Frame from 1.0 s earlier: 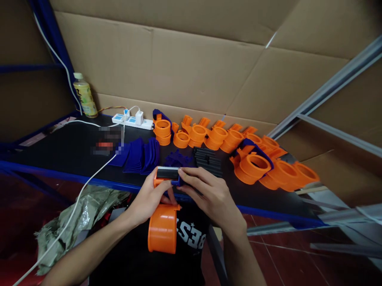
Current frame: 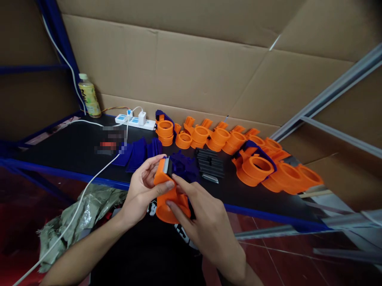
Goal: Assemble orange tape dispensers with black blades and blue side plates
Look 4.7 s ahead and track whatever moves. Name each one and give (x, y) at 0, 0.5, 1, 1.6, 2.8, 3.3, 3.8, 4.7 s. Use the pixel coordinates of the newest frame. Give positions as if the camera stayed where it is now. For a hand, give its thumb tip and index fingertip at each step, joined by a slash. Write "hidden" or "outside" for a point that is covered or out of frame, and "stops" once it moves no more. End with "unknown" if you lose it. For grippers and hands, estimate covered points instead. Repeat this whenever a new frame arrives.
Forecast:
orange tape dispenser body: (170, 195) (176, 207) (135, 183) (138, 169) (166, 184) (172, 187) (173, 189) (172, 202)
blue side plate: hidden hidden hidden (150, 147) (180, 174) (186, 192) (186, 195) (185, 201)
small blue end cap: hidden hidden hidden hidden (148, 169) (162, 195) (164, 192) (169, 176)
left hand: (173, 182)/(165, 156) (157, 171)/(171, 156) (110, 143)/(140, 134) (110, 136)/(135, 135) (161, 172)/(154, 153) (176, 209)/(169, 163) (178, 201)/(171, 161) (179, 181)/(176, 163)
right hand: (172, 202)/(171, 176) (184, 200)/(184, 173) (162, 147)/(167, 139) (156, 146)/(155, 138) (172, 180)/(171, 165) (182, 180)/(187, 177) (186, 176)/(191, 181) (184, 144)/(183, 141)

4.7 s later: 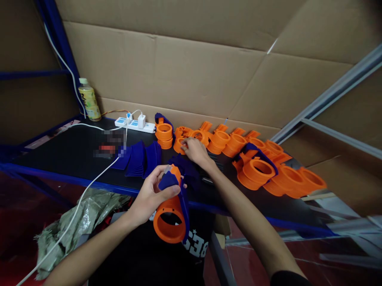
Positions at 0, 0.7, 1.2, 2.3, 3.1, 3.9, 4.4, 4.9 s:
orange tape dispenser body: (171, 208) (172, 211) (172, 210) (176, 218) (179, 218) (202, 138) (179, 140) (181, 140)
orange tape dispenser body: (181, 142) (186, 128) (173, 159) (181, 166) (180, 167) (155, 161) stops
orange tape dispenser body: hidden hidden hidden (283, 204) (268, 197) stops
blue side plate: (184, 207) (186, 210) (184, 208) (189, 216) (193, 212) (204, 122) (180, 131) (181, 131)
small blue end cap: (168, 181) (171, 182) (155, 173) (168, 188) (170, 185) (195, 118) hidden hidden
left hand: (178, 186)/(174, 168) (179, 187)/(177, 169) (164, 176)/(175, 169) (175, 191)/(175, 173) (178, 187)/(177, 173) (154, 166)/(148, 156) (154, 167)/(146, 150) (157, 168)/(149, 150)
right hand: (184, 146)/(183, 144) (196, 131)/(194, 129) (193, 183)/(186, 183) (295, 200)/(287, 193) (248, 202)/(240, 187) (213, 131)/(210, 132) (184, 132)/(189, 133) (183, 139)/(186, 135)

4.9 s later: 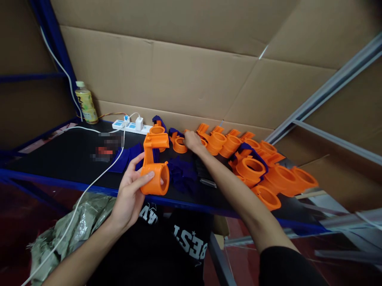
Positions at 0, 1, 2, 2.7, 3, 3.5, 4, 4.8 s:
orange tape dispenser body: (155, 167) (160, 212) (169, 221) (171, 230) (173, 228) (166, 219) (166, 219) (174, 216)
serrated metal blade: hidden hidden (202, 179) (181, 186) (177, 180) (172, 173) (173, 173) (169, 172)
black blade strip: hidden hidden hidden hidden hidden hidden (210, 159) (184, 175)
left hand: (155, 171)/(147, 153) (169, 176)/(170, 170) (180, 182)/(178, 180) (190, 196)/(185, 186) (184, 188)/(182, 183) (175, 178)/(175, 178) (175, 177)/(175, 177) (177, 179)/(175, 173)
right hand: (180, 142)/(183, 138) (188, 170)/(183, 164) (207, 181)/(205, 182) (189, 187)/(186, 187) (185, 175)/(180, 172) (189, 165)/(186, 158) (208, 161)/(205, 158) (187, 179)/(183, 175)

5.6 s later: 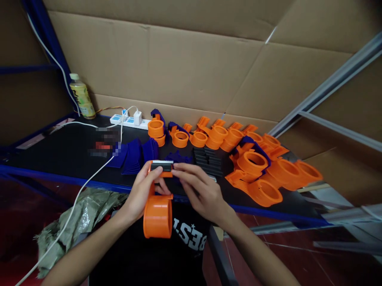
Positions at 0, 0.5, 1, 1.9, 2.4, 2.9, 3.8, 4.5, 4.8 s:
orange tape dispenser body: (158, 207) (151, 201) (156, 204) (156, 214) (155, 220) (173, 221) (164, 191) (150, 174) (121, 164)
small blue end cap: hidden hidden (180, 163) (173, 172) (174, 176) (181, 173) hidden hidden hidden
serrated metal blade: (162, 162) (153, 155) (154, 158) (162, 165) (162, 167) (166, 163) hidden hidden hidden
black blade strip: (162, 167) (153, 161) (154, 163) (162, 169) (162, 172) (167, 171) hidden hidden hidden
left hand: (163, 166)/(163, 167) (149, 155)/(156, 162) (159, 163)/(163, 161) (167, 170)/(165, 171) (172, 178)/(168, 176) (157, 171)/(172, 162) (148, 157)/(148, 155) (116, 151)/(127, 135) (86, 141)/(100, 132)
right hand: (186, 179)/(173, 171) (186, 171)/(182, 161) (186, 168)/(179, 155) (175, 180)/(172, 162) (175, 184)/(172, 168) (182, 181)/(175, 164) (172, 220)/(172, 173) (168, 194)/(167, 163) (158, 147)/(151, 144)

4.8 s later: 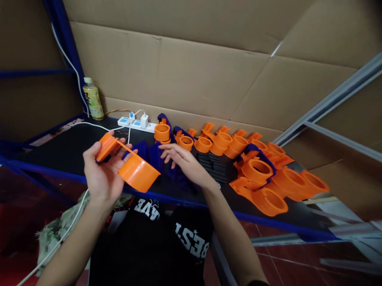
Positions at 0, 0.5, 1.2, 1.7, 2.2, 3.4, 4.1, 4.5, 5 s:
orange tape dispenser body: (131, 165) (130, 180) (168, 179) (174, 188) (172, 186) (172, 192) (163, 196) (164, 198) (164, 217)
blue side plate: hidden (156, 153) (166, 159) (182, 169) (176, 167) (187, 202) (183, 199) (175, 189) (172, 194)
small blue end cap: hidden hidden (141, 158) (154, 168) (154, 168) (160, 203) (170, 185) (183, 184) (186, 180)
serrated metal blade: hidden hidden hidden hidden hidden (158, 182) (165, 169) (176, 166) (177, 166)
left hand: (101, 142)/(114, 134) (113, 139)/(133, 142) (146, 152)/(152, 147) (156, 162)/(155, 152) (161, 165)/(156, 154) (172, 207)/(159, 154) (180, 190)/(165, 147) (162, 167)/(168, 154) (169, 169)/(176, 166)
right hand: (167, 150)/(160, 147) (161, 150)/(159, 144) (178, 167)/(170, 159) (189, 171)/(184, 165) (185, 178)/(181, 171) (185, 189)/(186, 182) (173, 205)/(176, 172) (178, 194)/(175, 175) (179, 186)/(170, 178)

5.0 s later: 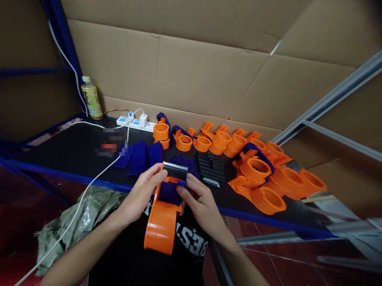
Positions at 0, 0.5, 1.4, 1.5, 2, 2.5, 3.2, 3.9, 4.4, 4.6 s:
orange tape dispenser body: (163, 216) (162, 220) (166, 197) (170, 198) (195, 132) (184, 132) (183, 133) (182, 132) (181, 134) (178, 139)
blue side plate: (170, 193) (170, 196) (163, 171) (167, 172) (195, 120) (184, 123) (183, 123) (183, 123) (182, 124) (181, 129)
small blue end cap: (184, 180) (180, 180) (155, 157) (158, 157) (184, 115) (176, 121) (175, 120) (175, 119) (170, 122) (169, 126)
serrated metal blade: (175, 165) (168, 169) hidden hidden hidden hidden hidden hidden hidden hidden
black blade strip: (175, 172) (168, 176) (145, 160) (148, 162) hidden hidden hidden hidden hidden hidden
left hand: (168, 168)/(175, 165) (169, 175)/(172, 170) (143, 159)/(151, 153) (146, 160)/(154, 154) (170, 170)/(175, 158) (179, 178)/(190, 177) (186, 184)/(197, 186) (191, 195)/(198, 190) stops
right hand: (178, 185)/(169, 178) (184, 193)/(180, 185) (172, 222)/(181, 177) (170, 219)/(180, 174) (190, 137)/(203, 122) (180, 137)/(191, 126) (180, 140)/(189, 125) (177, 140)/(189, 124) (185, 142)/(193, 120) (181, 146)/(183, 124)

